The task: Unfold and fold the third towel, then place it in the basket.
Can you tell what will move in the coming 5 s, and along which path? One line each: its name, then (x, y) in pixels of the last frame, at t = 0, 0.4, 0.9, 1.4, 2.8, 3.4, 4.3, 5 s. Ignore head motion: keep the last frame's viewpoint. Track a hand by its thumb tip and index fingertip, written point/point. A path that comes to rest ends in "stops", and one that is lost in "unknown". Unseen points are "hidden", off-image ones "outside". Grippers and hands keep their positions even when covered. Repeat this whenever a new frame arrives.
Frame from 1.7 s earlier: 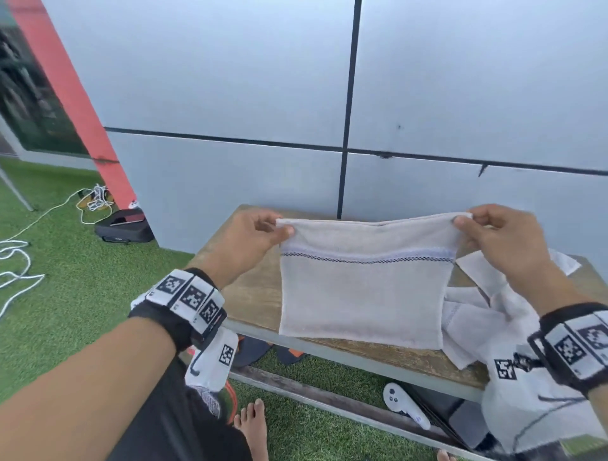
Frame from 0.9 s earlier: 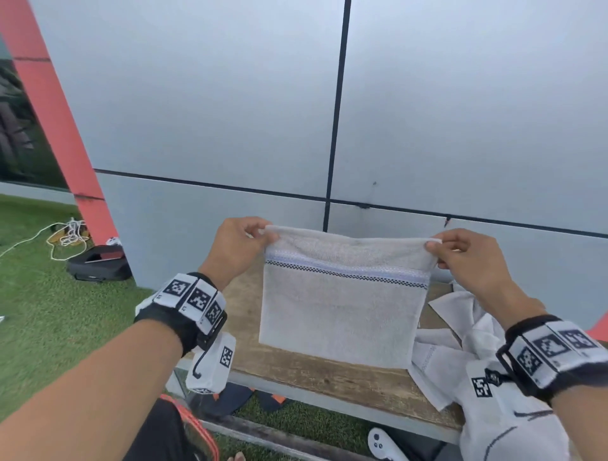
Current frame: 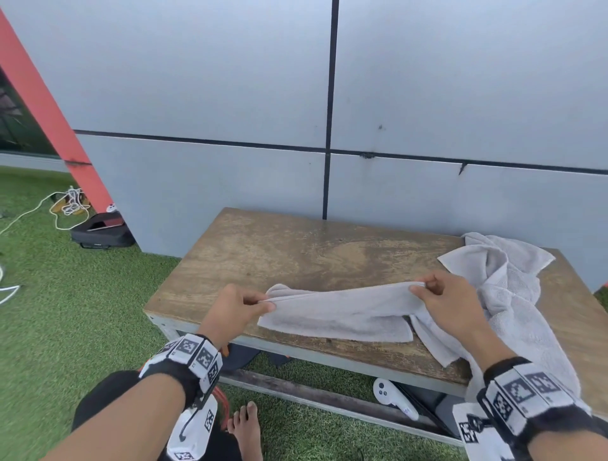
light grey towel with checkered stripe: (342, 312) (340, 256) (328, 196) (326, 327) (326, 308) (330, 248) (331, 295) (327, 301)
left hand: (275, 304)/(274, 307) (263, 196)/(255, 203) (238, 169)/(235, 176) (258, 324)/(247, 335) (266, 276)/(265, 278) (266, 230)/(267, 227) (335, 295)/(334, 275) (293, 294)/(284, 272)
right hand: (413, 288)/(416, 291) (428, 195)/(436, 196) (423, 179)/(427, 175) (405, 344)/(412, 349) (379, 280)/(379, 280) (401, 239)/(397, 232) (340, 300)/(342, 277) (363, 300)/(375, 282)

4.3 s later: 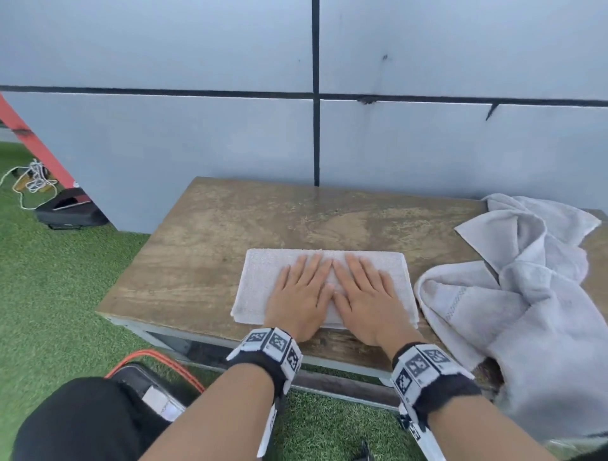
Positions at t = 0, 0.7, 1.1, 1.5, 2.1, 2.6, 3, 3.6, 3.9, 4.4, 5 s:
light grey towel with checkered stripe: (326, 283) (321, 290) (319, 285) (326, 311) (334, 299) (340, 308) (342, 306) (343, 305) (333, 301) (336, 301) (332, 318)
left hand: (330, 285)/(328, 258) (278, 285)/(267, 257) (280, 298)/(253, 279) (250, 362)/(280, 326) (283, 312)/(292, 305) (313, 297)/(301, 309) (311, 280)/(304, 303) (318, 271)/(305, 293) (319, 268)/(309, 277) (327, 292)/(325, 262) (318, 311)/(295, 312)
right hand: (337, 289)/(338, 259) (365, 288)/(380, 264) (354, 313)/(355, 295) (355, 363)/(338, 311) (349, 337)/(337, 329) (371, 302)/(371, 319) (370, 292)/(380, 318) (376, 290)/(385, 306) (340, 297)/(338, 270) (336, 294)/(343, 263) (342, 313)/(375, 298)

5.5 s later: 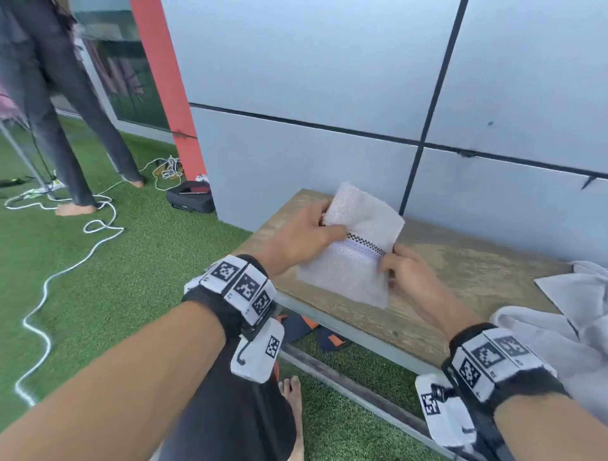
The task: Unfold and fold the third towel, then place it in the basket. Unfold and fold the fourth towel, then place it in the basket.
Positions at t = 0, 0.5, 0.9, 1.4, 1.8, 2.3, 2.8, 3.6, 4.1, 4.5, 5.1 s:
light grey towel with checkered stripe: (353, 247) (200, 264) (177, 352) (163, 407) (163, 410) (173, 416) (173, 416) hidden hidden hidden hidden
light grey towel with checkered stripe: (561, 352) hidden hidden hidden hidden hidden hidden outside (602, 391) (519, 332) (491, 319)
left hand: (350, 236)/(352, 218) (180, 264)/(174, 252) (164, 356)/(144, 351) (147, 414)/(147, 408) (146, 417)/(139, 411) (156, 362)/(163, 352) (226, 252)/(231, 259) (527, 356)/(527, 335) (474, 332)/(473, 335) (435, 327)/(434, 323) (467, 279)/(456, 271)
right hand: (379, 271)/(368, 256) (230, 262)/(226, 244) (193, 346)/(198, 330) (182, 404)/(184, 399) (187, 401)/(183, 394) (178, 340)/(176, 340) (259, 242)/(253, 240) (570, 376)/(596, 366) (575, 363)/(589, 377) (544, 285)/(537, 287) (481, 276)/(489, 282)

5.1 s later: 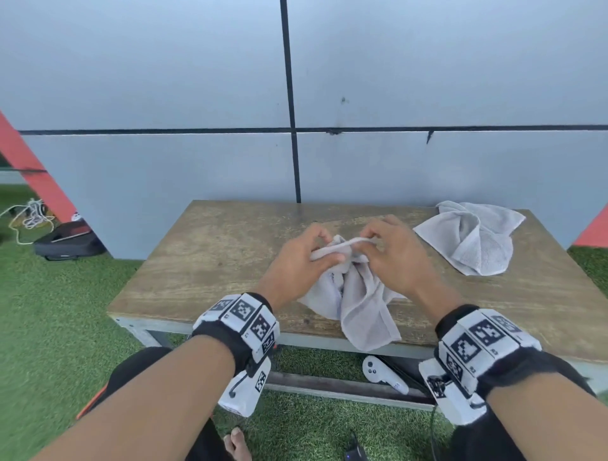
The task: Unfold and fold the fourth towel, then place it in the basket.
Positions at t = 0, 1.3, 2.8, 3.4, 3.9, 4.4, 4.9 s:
light grey towel with checkered stripe: (353, 288) (355, 302) (337, 170) (338, 207) (341, 275) (337, 286) (338, 273)
left hand: (343, 252)/(333, 247) (345, 293)/(352, 290) (270, 152)/(276, 159) (257, 184)/(251, 204) (265, 288)/(276, 300) (267, 238)/(274, 247) (281, 209)/(282, 211)
right hand: (355, 245)/(362, 248) (369, 286)/(384, 299) (401, 147)/(398, 155) (422, 194)/(419, 205) (430, 293)/(424, 305) (409, 236)/(412, 249) (390, 207)/(392, 215)

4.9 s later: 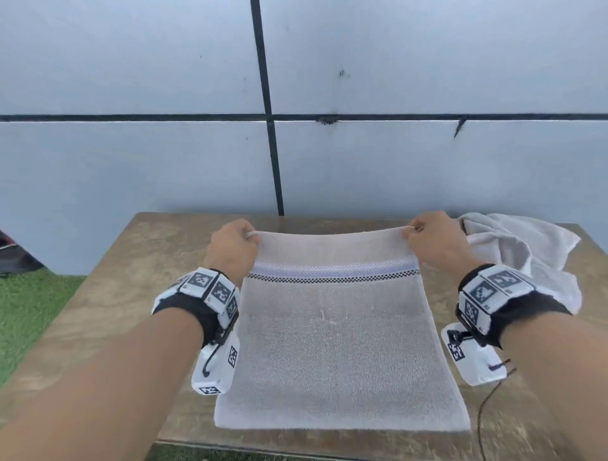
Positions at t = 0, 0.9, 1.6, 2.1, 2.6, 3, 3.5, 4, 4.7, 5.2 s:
light grey towel with checkered stripe: (337, 328) (337, 352) (349, 375) (343, 371) (343, 370) (343, 370) (345, 371) (347, 375) (398, 360) (340, 242)
left hand: (254, 234)/(255, 238) (239, 303)/(250, 298) (358, 328)/(367, 325) (358, 327)/(361, 326) (362, 333)/(361, 332) (359, 315)/(353, 315) (358, 317)/(350, 316) (366, 334)/(357, 334) (246, 299)/(243, 299) (189, 165)/(186, 154)
right hand: (407, 230)/(410, 243) (403, 288)/(399, 289) (366, 326)/(365, 317) (370, 307)/(367, 300) (373, 299)/(370, 301) (370, 305)/(362, 304) (369, 305)/(364, 310) (373, 314)/(371, 311) (547, 189)/(552, 196) (514, 100)/(519, 100)

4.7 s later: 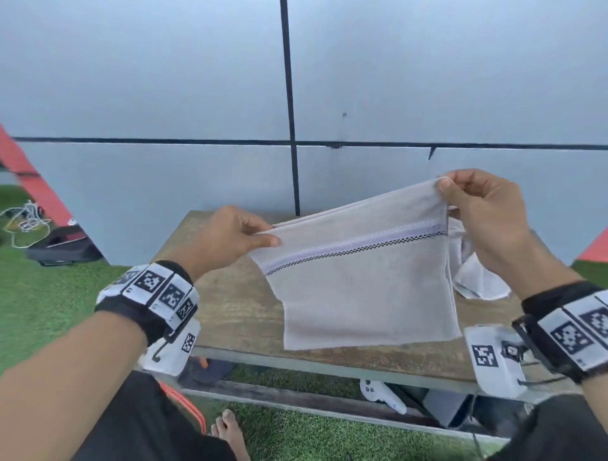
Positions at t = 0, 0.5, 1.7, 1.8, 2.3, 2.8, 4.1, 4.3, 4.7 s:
light grey towel with checkered stripe: (363, 273) (334, 212) (327, 306) (326, 304) (327, 309) (322, 248) (325, 299) stops
left hand: (280, 241)/(279, 241) (256, 167)/(254, 161) (260, 277)/(258, 277) (260, 274)/(259, 276) (263, 278)/(261, 279) (250, 232)/(246, 230) (270, 295)/(262, 285) (319, 286)/(319, 267) (298, 285)/(298, 264)
right hand: (438, 181)/(438, 184) (430, 137)/(429, 137) (396, 269)/(404, 276) (392, 267)/(396, 273) (385, 277)/(386, 277) (402, 230)/(401, 228) (388, 303)/(392, 295) (335, 294)/(338, 272) (350, 289)/(356, 268)

